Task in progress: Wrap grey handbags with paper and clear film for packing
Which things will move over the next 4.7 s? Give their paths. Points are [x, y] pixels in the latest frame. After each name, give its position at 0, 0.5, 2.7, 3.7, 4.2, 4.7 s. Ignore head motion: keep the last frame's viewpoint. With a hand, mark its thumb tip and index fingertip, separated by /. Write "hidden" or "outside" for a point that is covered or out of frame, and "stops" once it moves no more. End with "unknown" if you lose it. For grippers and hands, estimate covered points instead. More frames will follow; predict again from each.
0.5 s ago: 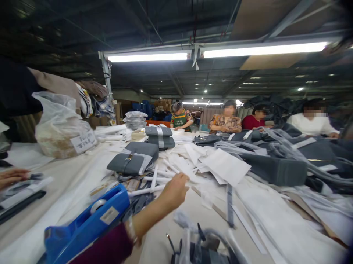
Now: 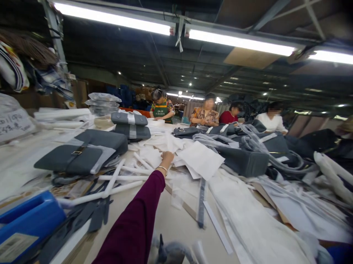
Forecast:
grey handbag with wrapped handles: [174, 255] [174, 255] outside outside outside outside
white paper strip: [172, 144] [103, 179] hidden hidden hidden hidden
left hand: [183, 145]/[181, 145] [58, 230]/[80, 187] unknown

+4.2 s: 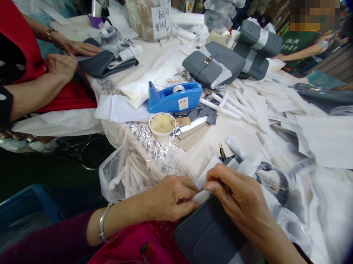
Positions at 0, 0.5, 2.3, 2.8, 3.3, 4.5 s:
grey handbag with wrapped handles: [226, 224] [227, 216] hidden hidden [291, 72] [314, 63]
right hand: [207, 183]/[211, 192] [197, 192]/[209, 203] unknown

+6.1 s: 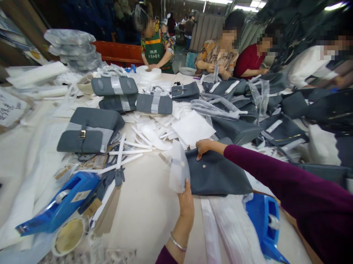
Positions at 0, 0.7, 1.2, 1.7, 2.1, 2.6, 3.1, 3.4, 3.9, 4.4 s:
grey handbag with buckle flap: [212, 172] [174, 237] [170, 237] [171, 229] [172, 231] [174, 221] [169, 225] [173, 214] [177, 203] [175, 226]
translucent wrapping sheet: hidden [193, 180] [186, 179] [181, 179] [181, 177] [181, 176] [178, 169] stops
right hand: [198, 160]/[198, 151] [189, 203]/[196, 210] [158, 222]/[159, 202] [156, 214]/[157, 191] [171, 219]/[169, 201] [167, 208]/[166, 192] [167, 207]/[166, 193] [171, 205]/[171, 191] [170, 179]/[168, 180] [137, 141]/[136, 142]

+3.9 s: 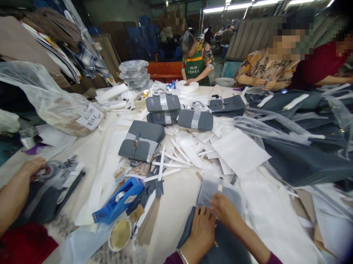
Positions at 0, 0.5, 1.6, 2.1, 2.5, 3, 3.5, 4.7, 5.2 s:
grey handbag with buckle flap: [215, 235] outside stops
translucent wrapping sheet: [222, 196] [222, 196] [222, 196] [222, 196] [222, 196] [222, 196] [223, 200] [258, 191] [233, 225]
rolled white paper stick: [179, 150] [175, 144] [232, 200] [226, 201] [215, 213] hidden hidden [181, 187] [181, 187]
left hand: [217, 226]/[217, 218] [214, 222]/[219, 212] [218, 226]/[219, 223] [221, 230]/[222, 220] [220, 231]/[223, 218] [220, 230]/[222, 221] [221, 231]/[222, 222] [220, 231]/[222, 221] [201, 200]/[212, 212]
right hand: [214, 207]/[210, 207] [178, 156]/[177, 156] [241, 215]/[235, 210] [237, 211]/[233, 209] [220, 214]/[217, 214] [219, 217]/[216, 216] [244, 206]/[242, 200] [284, 190]/[279, 187] [226, 249]/[216, 245]

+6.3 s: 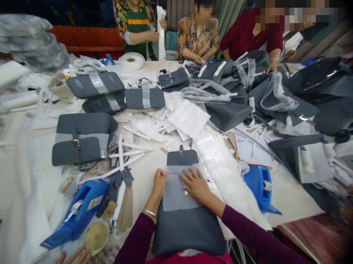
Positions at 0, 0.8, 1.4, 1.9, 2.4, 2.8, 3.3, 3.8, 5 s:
left hand: [166, 174]/[163, 176] [163, 173]/[164, 170] [168, 174]/[168, 173] [133, 176]/[131, 172] [179, 178]/[178, 175] [178, 178]/[178, 177] [179, 177]/[178, 178] [170, 175]/[170, 173] [187, 186]/[183, 177]
right hand: [183, 187]/[179, 175] [182, 189]/[180, 176] [183, 189]/[180, 176] [183, 188]/[180, 176] [186, 182]/[186, 173] [186, 182]/[189, 177] [188, 179]/[189, 177] [191, 178]/[187, 178] [160, 161]/[158, 162]

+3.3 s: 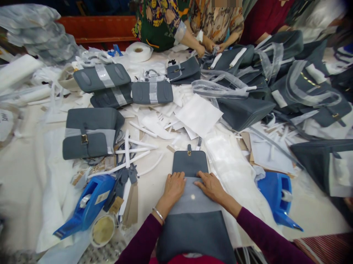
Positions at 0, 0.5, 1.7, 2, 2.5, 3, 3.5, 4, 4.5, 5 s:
grey handbag with buckle flap: [194, 212] [194, 212] [194, 212] [194, 212] [194, 212] [195, 212] [194, 228] [194, 235] [193, 232] [192, 231]
translucent wrapping sheet: [193, 196] [193, 195] [193, 195] [193, 195] [193, 195] [193, 195] [196, 207] stops
rolled white paper stick: [153, 167] [153, 167] [154, 160] [182, 174] hidden hidden hidden hidden hidden hidden
left hand: [186, 179]/[185, 179] [177, 175]/[177, 173] [194, 189]/[191, 179] [195, 190]/[189, 178] [194, 190]/[190, 178] [193, 192]/[190, 183] [190, 205]/[187, 187] [186, 209]/[179, 187] stops
right hand: [196, 182]/[197, 179] [199, 181]/[195, 179] [167, 160]/[165, 161] [194, 175]/[191, 175] [192, 181]/[189, 181] [190, 155]/[191, 151] [200, 194]/[197, 192] [194, 203]/[194, 205] [192, 207]/[197, 208] [191, 206]/[196, 206]

